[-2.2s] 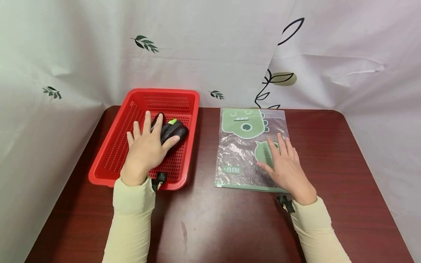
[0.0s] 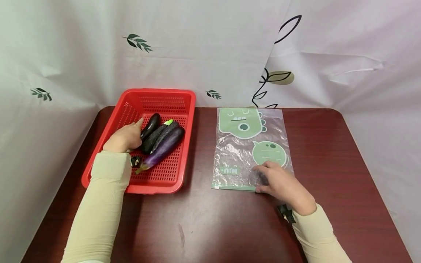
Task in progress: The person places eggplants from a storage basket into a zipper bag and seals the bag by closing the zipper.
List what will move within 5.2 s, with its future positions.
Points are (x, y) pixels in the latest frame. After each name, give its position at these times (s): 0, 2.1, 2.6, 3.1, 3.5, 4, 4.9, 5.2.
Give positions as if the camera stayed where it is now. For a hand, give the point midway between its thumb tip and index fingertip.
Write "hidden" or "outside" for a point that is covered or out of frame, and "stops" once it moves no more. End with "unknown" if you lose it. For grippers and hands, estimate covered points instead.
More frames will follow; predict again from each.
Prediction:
slender dark purple eggplant: (147, 131) (147, 137) (148, 138) (147, 135) (147, 131) (148, 129) (163, 141) (169, 140)
left hand: (136, 128) (132, 148) (130, 147) unknown

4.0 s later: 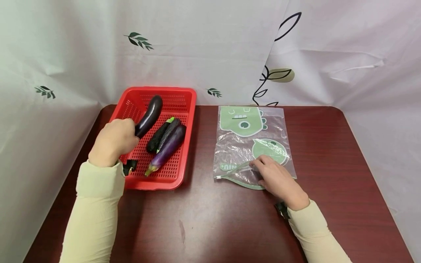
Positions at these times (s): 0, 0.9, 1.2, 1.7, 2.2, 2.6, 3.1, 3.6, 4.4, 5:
slender dark purple eggplant: (146, 123) (158, 132) (164, 130) (179, 138) (196, 148) (205, 152) (214, 160) (221, 167) (230, 169) (234, 170)
left hand: (127, 139) (140, 140) (146, 138) (162, 143) (178, 152) (186, 157) (195, 164) (203, 172) (211, 175) (216, 175)
right hand: (254, 175) (254, 172) (254, 171) (252, 169) (259, 164) (260, 163) (261, 163) stops

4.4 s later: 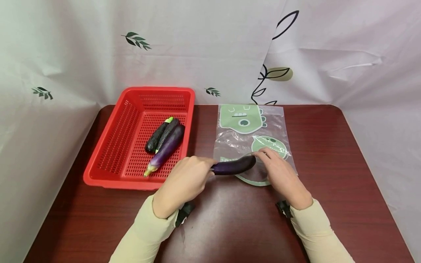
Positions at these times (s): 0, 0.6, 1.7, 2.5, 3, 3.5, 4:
slender dark purple eggplant: (228, 168) (233, 169) (239, 165) (247, 165) (250, 162) (252, 159) (251, 156)
left hand: (210, 175) (215, 174) (223, 171) (232, 169) (237, 167) (243, 170) (244, 168)

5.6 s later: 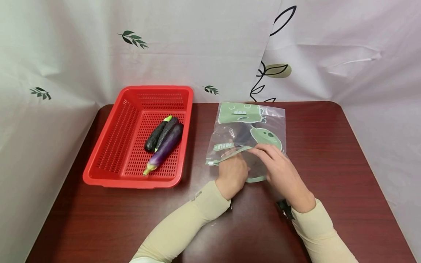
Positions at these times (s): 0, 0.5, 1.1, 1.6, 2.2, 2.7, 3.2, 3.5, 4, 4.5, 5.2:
left hand: (242, 165) (243, 161) (244, 164) (246, 168) (239, 165) (227, 160) (215, 151) (208, 147) (197, 140) (184, 132) (167, 128)

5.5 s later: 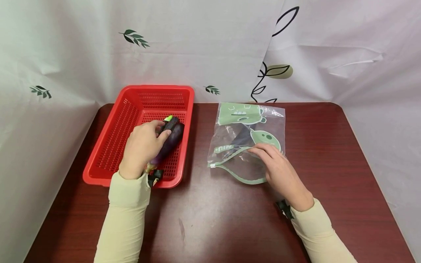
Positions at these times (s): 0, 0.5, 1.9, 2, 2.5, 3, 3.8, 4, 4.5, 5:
dark cucumber with bright green tip: (162, 126) (162, 126) (162, 126) (162, 126) (158, 133) stops
left hand: (162, 127) (153, 128) (146, 134) (147, 135) (148, 137) (150, 143) (149, 143) (149, 143) stops

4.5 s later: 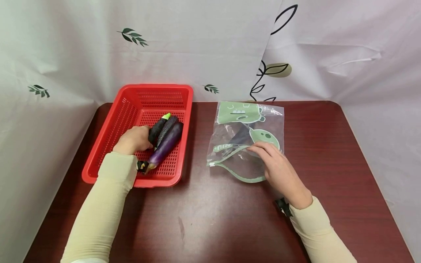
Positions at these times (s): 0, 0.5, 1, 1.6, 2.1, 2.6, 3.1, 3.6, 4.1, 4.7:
dark cucumber with bright green tip: (155, 132) (154, 131) (151, 129) (151, 127) (151, 127) (154, 126) (157, 125) (163, 127) (170, 128) (178, 131)
left hand: (147, 141) (147, 139) (144, 139) (143, 137) (144, 137) (147, 136) (150, 134) (156, 135) (162, 137) (168, 140)

